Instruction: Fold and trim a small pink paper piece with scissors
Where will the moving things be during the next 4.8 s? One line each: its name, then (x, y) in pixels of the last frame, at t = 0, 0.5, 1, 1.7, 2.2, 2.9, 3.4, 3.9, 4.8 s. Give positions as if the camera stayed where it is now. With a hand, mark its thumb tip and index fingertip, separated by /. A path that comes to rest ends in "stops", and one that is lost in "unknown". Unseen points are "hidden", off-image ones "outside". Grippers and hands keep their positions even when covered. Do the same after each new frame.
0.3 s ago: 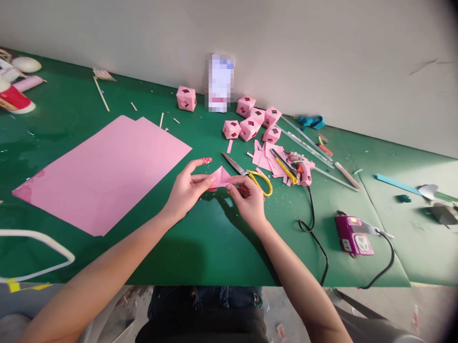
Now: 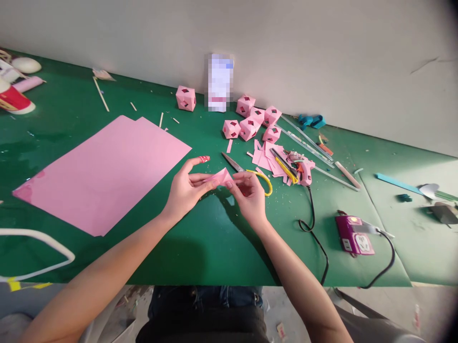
left hand: (221, 181)/(208, 160) (215, 170)/(208, 161) (220, 176)/(210, 164) (217, 176)/(208, 164) (219, 175)/(211, 166) (224, 184)/(211, 164) (227, 185)/(213, 164) (229, 187)/(215, 166) (223, 185)/(217, 170)
right hand: (227, 182)/(232, 179) (228, 181)/(232, 171) (222, 188)/(221, 185) (216, 195)/(214, 192) (221, 189)/(222, 188) (223, 184)/(228, 182) (221, 183)/(223, 188) (223, 183)/(227, 190) (228, 179)/(231, 182)

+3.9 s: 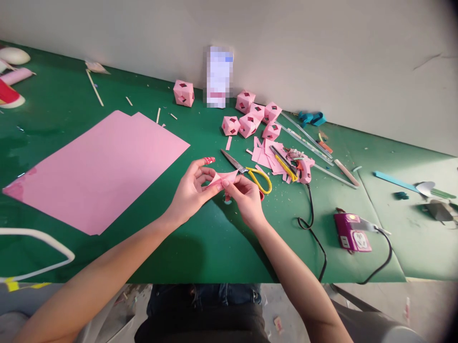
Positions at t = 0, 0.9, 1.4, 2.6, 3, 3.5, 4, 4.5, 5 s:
small folded pink paper piece: (224, 178) (218, 180) (211, 177) (218, 174) (218, 174) (218, 175) (215, 175) (218, 181) (215, 180)
left hand: (229, 184)/(214, 163) (222, 182)/(216, 168) (218, 177)/(211, 163) (222, 181)/(211, 164) (222, 181)/(212, 167) (221, 180)/(211, 168) (218, 178)/(211, 164) (223, 184)/(215, 164) (215, 184)/(211, 164)
right hand: (222, 181)/(226, 188) (227, 177)/(230, 180) (221, 188)/(219, 188) (224, 179)/(228, 188) (223, 180)/(227, 189) (223, 180)/(227, 188) (218, 182)/(220, 193) (226, 179)/(229, 193) (226, 180)/(226, 176)

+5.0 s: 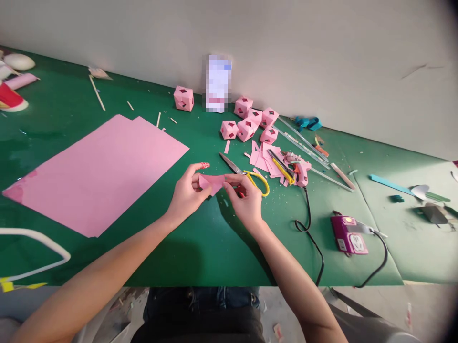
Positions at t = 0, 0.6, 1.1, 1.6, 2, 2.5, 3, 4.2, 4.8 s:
left hand: (214, 187)/(209, 167) (219, 188)/(212, 167) (219, 185)/(209, 166) (221, 186)/(210, 168) (218, 185)/(209, 168) (217, 187)/(207, 170) (218, 191)/(210, 169) (223, 188)/(213, 169) (218, 184)/(209, 169)
right hand: (225, 183)/(225, 179) (217, 190)/(218, 189) (221, 186)/(222, 188) (222, 184)/(224, 190) (222, 183)/(221, 190) (217, 188)/(220, 195) (221, 185)/(224, 191) (230, 182)/(227, 183) (217, 188)/(220, 192)

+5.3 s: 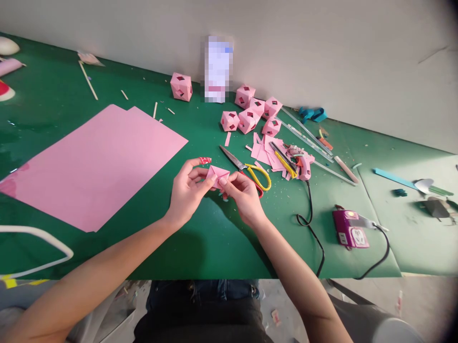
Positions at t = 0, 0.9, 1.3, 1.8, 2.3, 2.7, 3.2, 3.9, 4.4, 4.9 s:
small folded pink paper piece: (218, 176) (218, 183) (220, 185) (216, 181) (217, 175) (225, 178) (222, 177) (221, 187) (223, 176) (225, 174)
left hand: (218, 174)/(209, 163) (221, 180)/(211, 164) (225, 182)/(216, 166) (222, 177)/(212, 164) (217, 170)/(208, 159) (220, 180)/(212, 161) (216, 176)/(211, 159) (224, 180)/(212, 163) (221, 177)/(209, 161) (224, 180)/(212, 161)
right hand: (220, 179)/(224, 187) (226, 179)/(232, 189) (226, 177)/(232, 189) (218, 182)/(221, 196) (223, 180)/(223, 194) (218, 179)/(227, 172) (225, 181)/(224, 173) (229, 174)/(232, 175) (220, 179)/(220, 175) (225, 178)/(218, 174)

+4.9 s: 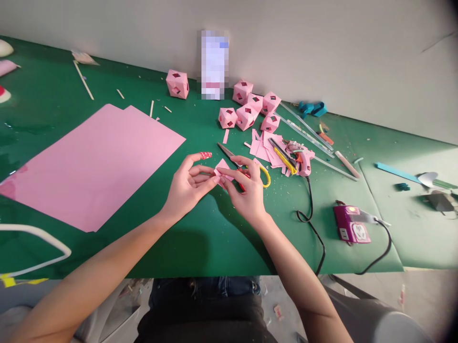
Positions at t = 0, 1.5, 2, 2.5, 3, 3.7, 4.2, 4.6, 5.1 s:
small folded pink paper piece: (223, 171) (225, 181) (225, 179) (225, 180) (225, 175) (215, 173) (215, 174) (218, 177) (216, 181)
left hand: (221, 177)/(210, 159) (219, 176)/(203, 153) (219, 177)/(201, 154) (219, 178)/(201, 155) (214, 177)/(193, 152) (216, 173)/(200, 155) (215, 174)/(203, 155) (214, 174)/(210, 158) (213, 177)/(217, 161)
right hand: (223, 176)/(215, 171) (217, 183)/(220, 176) (219, 181)/(222, 179) (221, 180)/(220, 181) (220, 182)/(225, 158) (228, 171)/(226, 172) (222, 173)/(224, 172) (221, 176)/(217, 170) (218, 181)/(209, 173)

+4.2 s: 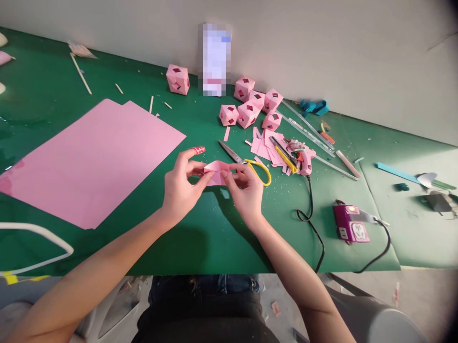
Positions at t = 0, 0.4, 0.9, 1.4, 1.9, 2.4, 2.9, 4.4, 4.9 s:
small folded pink paper piece: (216, 172) (218, 175) (216, 179) (213, 180) (214, 179) (215, 182) (216, 180) (210, 180) (214, 177)
left hand: (216, 172)/(204, 152) (214, 172)/(211, 156) (214, 175)/(218, 158) (213, 173)/(212, 153) (214, 172)/(209, 152) (219, 173)/(208, 154) (214, 175)/(218, 157) (220, 175)/(209, 157) (217, 175)/(211, 156)
right hand: (222, 171)/(225, 170) (222, 174)/(218, 168) (219, 179)/(209, 171) (214, 177)/(209, 175) (219, 174)/(219, 173) (216, 174)/(218, 179) (217, 177)/(214, 174) (219, 175)/(217, 174) (223, 174)/(223, 181)

